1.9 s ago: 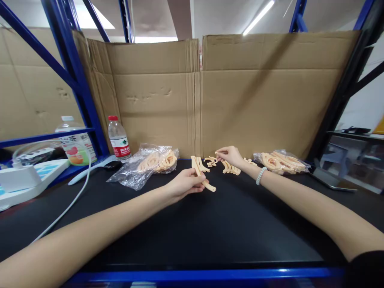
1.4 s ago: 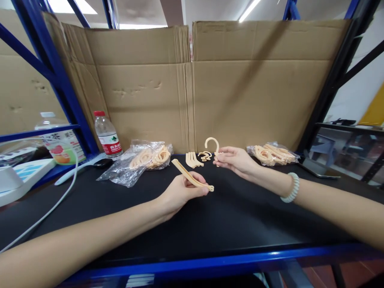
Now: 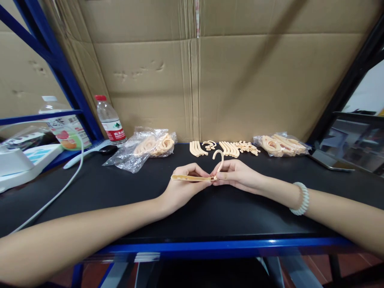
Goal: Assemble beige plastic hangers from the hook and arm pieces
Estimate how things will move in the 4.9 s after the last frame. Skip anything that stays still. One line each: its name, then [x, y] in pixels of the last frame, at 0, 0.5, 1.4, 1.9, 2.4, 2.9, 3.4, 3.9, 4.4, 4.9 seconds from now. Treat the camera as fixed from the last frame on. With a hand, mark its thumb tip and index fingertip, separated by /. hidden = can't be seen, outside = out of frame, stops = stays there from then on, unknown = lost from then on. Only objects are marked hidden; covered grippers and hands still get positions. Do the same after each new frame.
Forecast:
beige hanger arm: [192, 178] [190, 173] [189, 163] [187, 162] [187, 162] [187, 162] [188, 163] [190, 167] [190, 164] [194, 165]
beige hanger hook: [219, 158] [218, 160] [212, 155] [211, 154] [221, 160] [214, 160] [203, 157] [204, 167] [203, 158] [205, 155]
beige hanger arm: hidden hidden hidden [226, 149] [227, 146] [211, 147] [231, 153] [221, 156] [225, 157] [237, 159]
left hand: [214, 183]/[208, 180] [216, 182]/[205, 179] [212, 172]/[209, 174] [211, 170]/[208, 170] [209, 169]/[209, 170] [211, 171]/[207, 169] [214, 175]/[208, 172] [214, 182]/[209, 177] [214, 177]/[207, 174] [200, 161]/[195, 162]
right hand: [216, 177]/[214, 176] [211, 178]/[215, 175] [221, 155]/[217, 159] [224, 156]/[222, 159] [232, 140]/[229, 140] [220, 161]/[219, 160] [217, 170]/[216, 166] [214, 176]/[213, 168] [213, 178]/[216, 172] [239, 162]/[239, 156]

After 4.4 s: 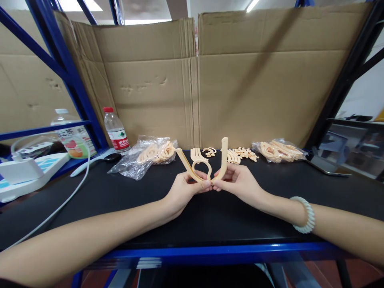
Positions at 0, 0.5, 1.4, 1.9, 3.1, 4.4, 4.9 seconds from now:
beige hanger arm: [191, 171] [194, 172] [199, 173] [199, 172] [195, 171] [197, 170] [199, 171]
beige hanger hook: [203, 166] [205, 162] [218, 163] [218, 162] [213, 160] stops
beige hanger arm: [224, 164] [236, 167] [233, 170] [232, 169] [223, 168] [231, 168] [232, 169]
left hand: [214, 183]/[207, 180] [200, 168]/[196, 169] [192, 171]/[192, 174] [192, 172]/[191, 174] [188, 171]/[191, 172] [185, 169]/[190, 170] [185, 169]/[190, 170]
right hand: [212, 184]/[215, 179] [237, 168]/[237, 162] [236, 171]/[237, 171] [236, 164]/[231, 166] [233, 176]/[226, 174] [243, 168]/[240, 167] [241, 168]/[239, 168]

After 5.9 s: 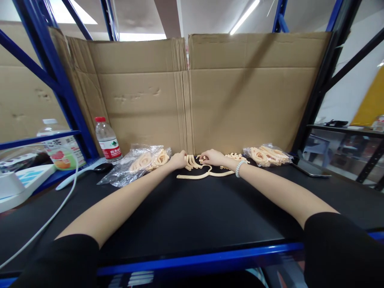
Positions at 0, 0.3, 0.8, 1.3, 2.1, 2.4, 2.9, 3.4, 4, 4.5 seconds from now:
beige hanger arm: [187, 162] [186, 163] [182, 157] [191, 175] [193, 183] [193, 183] [191, 180] [191, 181] [187, 179] [187, 178]
beige hanger hook: [202, 158] [206, 150] [214, 140] [220, 165] [214, 170] [213, 169] [216, 168] [211, 172] [206, 174] [206, 173]
left hand: [189, 161]/[187, 157] [188, 161]/[185, 157] [185, 158]/[183, 151] [197, 178]/[193, 176] [201, 188]/[197, 184] [203, 188]/[199, 185] [202, 184]/[194, 180] [205, 185]/[197, 177] [207, 188]/[204, 186] [207, 187]/[205, 185]
right hand: [203, 163]/[200, 161] [203, 148]/[203, 150] [216, 147]/[217, 146] [214, 180]/[215, 178] [213, 185]/[214, 185] [211, 184]/[214, 185] [211, 183]/[214, 182] [209, 183]/[211, 183] [223, 164]/[220, 165] [221, 167]/[218, 170]

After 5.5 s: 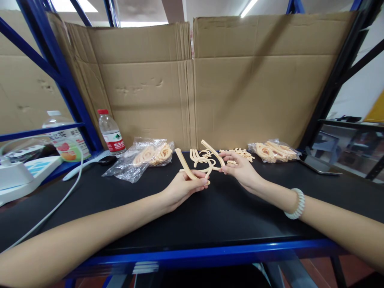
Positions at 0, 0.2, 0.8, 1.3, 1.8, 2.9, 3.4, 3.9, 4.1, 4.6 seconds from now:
beige hanger arm: [188, 172] [188, 172] [187, 174] [187, 175] [186, 174] [191, 171] [197, 177] [196, 174] [196, 174] [197, 171]
beige hanger hook: [209, 167] [209, 167] [201, 171] [200, 175] [199, 173] [217, 160] [219, 160] [215, 162] stops
beige hanger arm: [215, 154] [223, 152] [221, 163] [220, 164] [217, 170] [229, 175] [231, 174] [229, 173] stops
left hand: [210, 182]/[207, 180] [210, 182]/[207, 180] [210, 187]/[204, 181] [209, 188]/[206, 184] [209, 186]/[204, 182] [189, 165]/[184, 164] [191, 176]/[192, 177] [188, 173]/[188, 175] [187, 173]/[190, 172] [187, 171]/[192, 172]
right hand: [221, 169]/[220, 155] [219, 170]/[218, 163] [213, 180]/[212, 174] [212, 182]/[212, 177] [209, 182]/[210, 180] [236, 173]/[237, 172] [241, 171]/[241, 173] [240, 168]/[237, 171] [240, 168]/[234, 168] [237, 168]/[234, 171]

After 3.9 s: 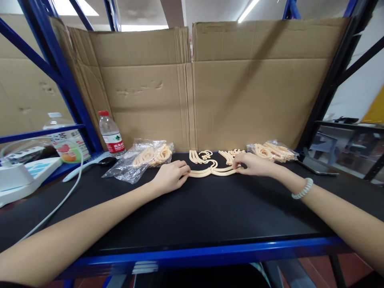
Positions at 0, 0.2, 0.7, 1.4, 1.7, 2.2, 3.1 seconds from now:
left hand: [187, 174]/[188, 176] [186, 174]/[189, 173] [186, 172]/[191, 173] [187, 172]/[192, 173] [184, 170]/[189, 170] [185, 174]/[192, 174] [184, 165]/[187, 161]
right hand: [239, 169]/[236, 172] [238, 168]/[233, 169] [236, 169]/[233, 172] [238, 171]/[235, 172] [233, 167]/[228, 167] [239, 171]/[236, 173] [251, 157]/[242, 161]

